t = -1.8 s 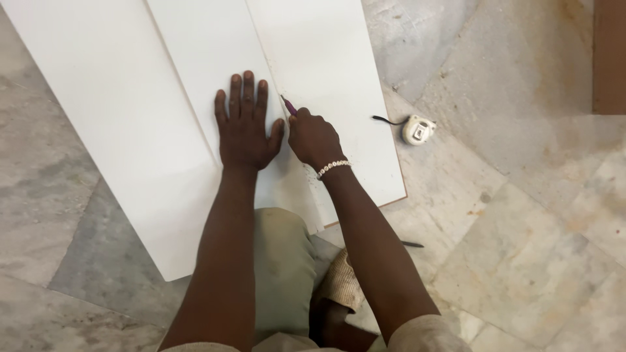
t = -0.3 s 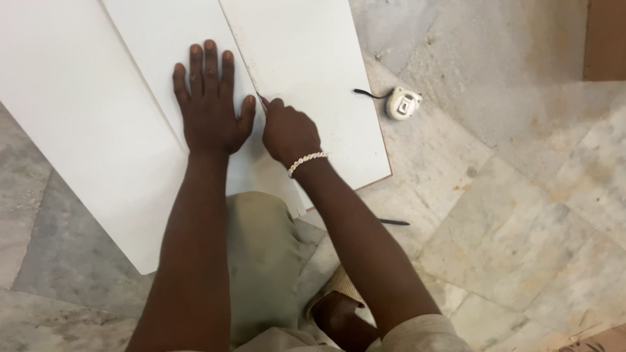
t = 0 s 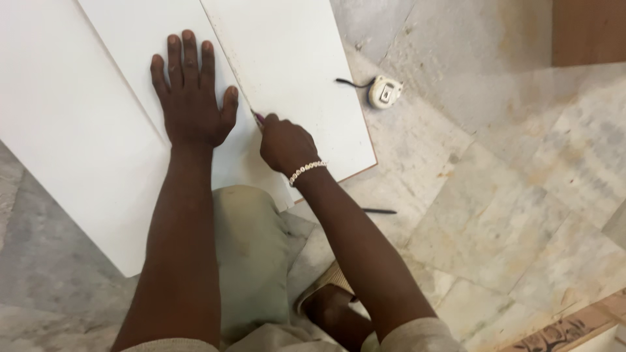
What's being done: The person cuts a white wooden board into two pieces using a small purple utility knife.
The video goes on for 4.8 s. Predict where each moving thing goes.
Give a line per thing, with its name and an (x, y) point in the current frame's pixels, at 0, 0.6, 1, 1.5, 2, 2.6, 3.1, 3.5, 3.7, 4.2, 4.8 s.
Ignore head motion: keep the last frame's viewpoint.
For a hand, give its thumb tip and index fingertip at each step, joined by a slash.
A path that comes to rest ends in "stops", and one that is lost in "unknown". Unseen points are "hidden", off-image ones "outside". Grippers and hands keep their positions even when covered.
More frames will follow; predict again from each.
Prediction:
purple utility knife: (259, 119) (262, 123) (253, 96) (265, 128) (261, 93) (241, 52) (240, 68) (233, 54) (251, 93) (262, 111) (274, 138)
left hand: (233, 87)/(205, 43) (233, 85)/(205, 41) (233, 82)/(206, 39) (232, 81)/(205, 38) (230, 84)/(204, 40) (232, 81)/(205, 38) (232, 83)/(205, 40) (232, 81)/(205, 38) (233, 84)/(206, 38) (233, 83)/(204, 41) (246, 83)/(205, 39)
right hand: (266, 129)/(275, 131) (270, 135)/(275, 131) (258, 112)/(266, 113) (273, 140)/(280, 139) (264, 102)/(272, 108) (243, 63)/(254, 76) (244, 81)/(257, 89) (239, 69)/(251, 77) (256, 100)/(267, 105) (267, 123)/(276, 126) (278, 148)/(288, 153)

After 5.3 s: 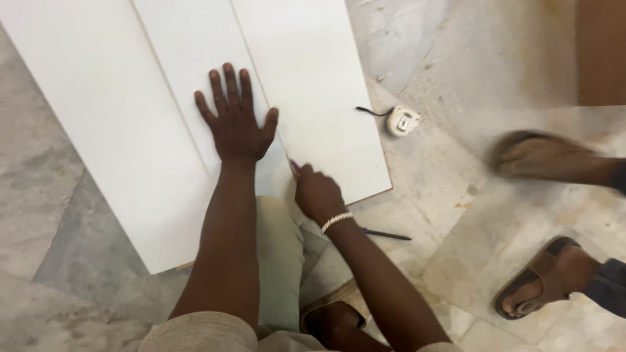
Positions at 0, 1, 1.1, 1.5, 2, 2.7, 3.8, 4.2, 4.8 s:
purple utility knife: (295, 168) (292, 151) (285, 119) (260, 73) (278, 117) (237, 8) (282, 126) (270, 98) (291, 152)
left hand: (275, 105)/(241, 68) (258, 101)/(239, 67) stops
right hand: (298, 173)/(307, 175) (292, 160)/(302, 163) (286, 128)/(296, 135) (261, 91)/(270, 90) (283, 123)/(296, 125) (242, 12)/(251, 37) (288, 130)/(297, 147) (274, 104)/(281, 124) (296, 154)/(303, 168)

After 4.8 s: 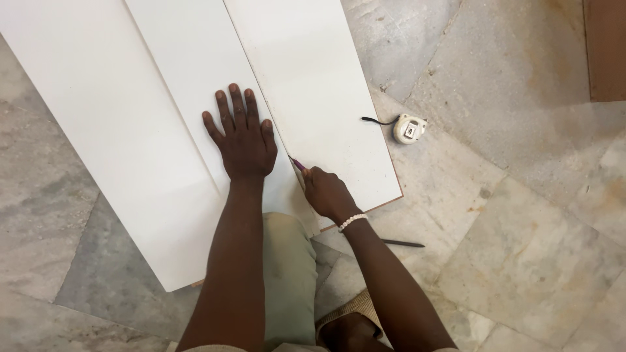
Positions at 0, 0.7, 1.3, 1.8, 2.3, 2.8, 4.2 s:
purple utility knife: (299, 166) (303, 177) (287, 135) (315, 123) (295, 154) (293, 152) (292, 107)
left hand: (265, 119)/(247, 89) (265, 118)/(246, 87) (277, 125)/(243, 91) (272, 126)/(246, 95) (270, 124)/(249, 93) (291, 198)/(263, 119) (287, 197)/(257, 122)
right hand: (304, 168)/(311, 182) (307, 181)/(315, 193) (289, 136)/(295, 148) (322, 132)/(310, 147) (301, 166)/(293, 148) (297, 162)/(306, 169) (303, 117)/(302, 105)

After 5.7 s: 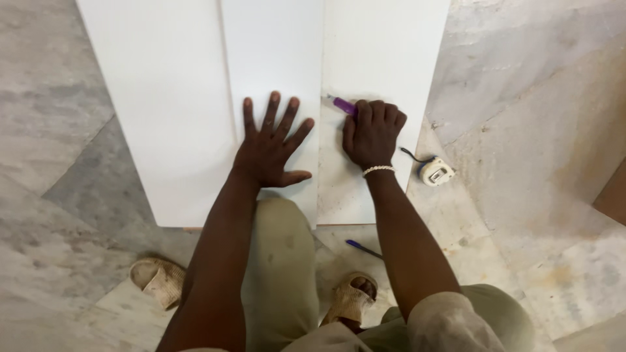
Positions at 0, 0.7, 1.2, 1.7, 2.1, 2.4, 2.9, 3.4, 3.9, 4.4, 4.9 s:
purple utility knife: (345, 107) (346, 119) (344, 116) (351, 109) (343, 112) (326, 157) (327, 175) (324, 145) (322, 209) (323, 175) (321, 186)
left hand: (312, 181)/(311, 124) (309, 172)/(310, 127) (307, 162)/(309, 120) (312, 172)/(312, 129) (310, 168)/(314, 132) (306, 194)/(302, 170) (306, 199)/(303, 175) (309, 199)/(309, 171) (308, 202)/(309, 174) (311, 200)/(306, 173) (315, 203)/(307, 175)
right hand: (353, 122)/(361, 108) (351, 124)/(358, 120) (349, 121)/(357, 113) (352, 118)/(362, 111) (348, 122)/(353, 123) (325, 168)/(334, 165) (326, 190)/(334, 186) (323, 156)/(330, 157) (321, 221)/(327, 220) (319, 190)/(326, 190) (319, 199)/(329, 198)

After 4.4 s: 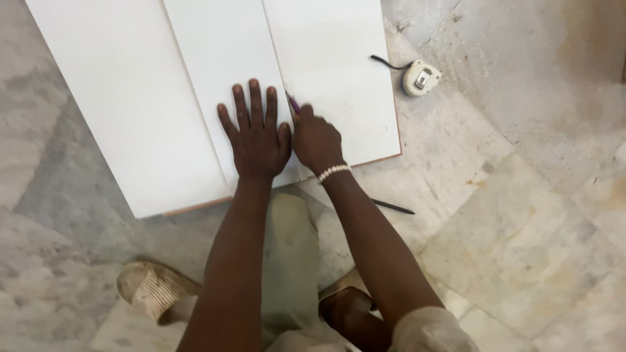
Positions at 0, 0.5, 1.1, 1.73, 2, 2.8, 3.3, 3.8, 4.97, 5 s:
purple utility knife: (294, 105) (298, 122) (277, 33) outside outside (317, 92) (289, 125) (290, 124) (322, 40) (320, 34)
narrow white wooden board: (232, 61) (232, 61) (232, 61) (232, 61) (232, 61) (232, 61) (242, 75) (243, 82) outside outside
left hand: (284, 125)/(269, 92) (290, 128)/(271, 94) (290, 127)/(271, 92) (281, 85)/(262, 45) (278, 83)/(259, 45) (263, 101)/(216, 74) (247, 126)/(207, 118) (248, 125)/(210, 119) (261, 75)/(231, 44) (261, 74)/(230, 42)
right hand: (295, 122)/(304, 124) (299, 135)/(312, 135) (282, 50)/(291, 49) outside/(279, 12) outside (304, 109)/(315, 101) (285, 140)/(298, 123) (284, 142)/(297, 124) (319, 54)/(324, 45) (315, 42)/(322, 31)

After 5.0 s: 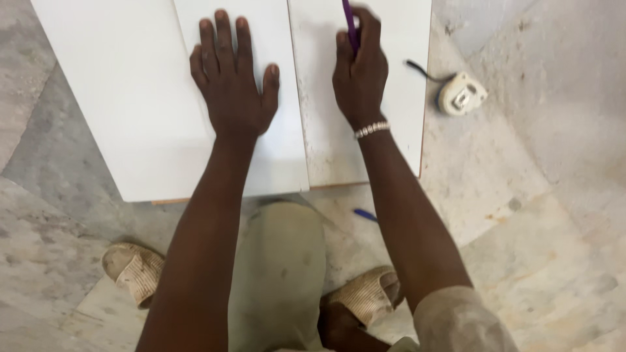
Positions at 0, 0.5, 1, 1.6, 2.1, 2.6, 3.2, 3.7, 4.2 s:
purple utility knife: (350, 23) outside outside outside outside outside outside outside outside
left hand: (270, 63)/(237, 19) (266, 51)/(243, 11) (261, 43)/outside outside outside outside outside outside outside
right hand: (343, 33)/(353, 18) outside outside outside outside outside outside outside (293, 4)/(305, 20)

